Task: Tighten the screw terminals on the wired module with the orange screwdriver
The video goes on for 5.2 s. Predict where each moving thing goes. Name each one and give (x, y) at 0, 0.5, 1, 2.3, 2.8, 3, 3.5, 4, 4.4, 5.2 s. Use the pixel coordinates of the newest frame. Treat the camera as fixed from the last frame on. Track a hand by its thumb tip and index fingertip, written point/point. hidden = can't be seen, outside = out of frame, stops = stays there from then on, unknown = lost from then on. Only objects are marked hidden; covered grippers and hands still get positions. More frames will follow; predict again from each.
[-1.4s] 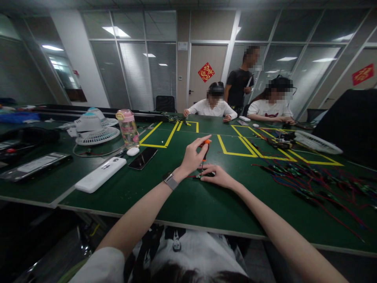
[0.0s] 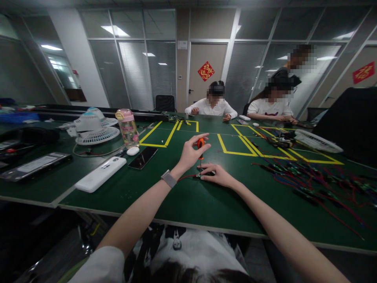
left hand: (209, 145)/(209, 135) (208, 144)/(211, 136) (205, 143)/(210, 134) (207, 143)/(208, 137) (205, 142)/(208, 137) (202, 141)/(208, 134) (203, 141)/(209, 135) (203, 142)/(210, 136) stops

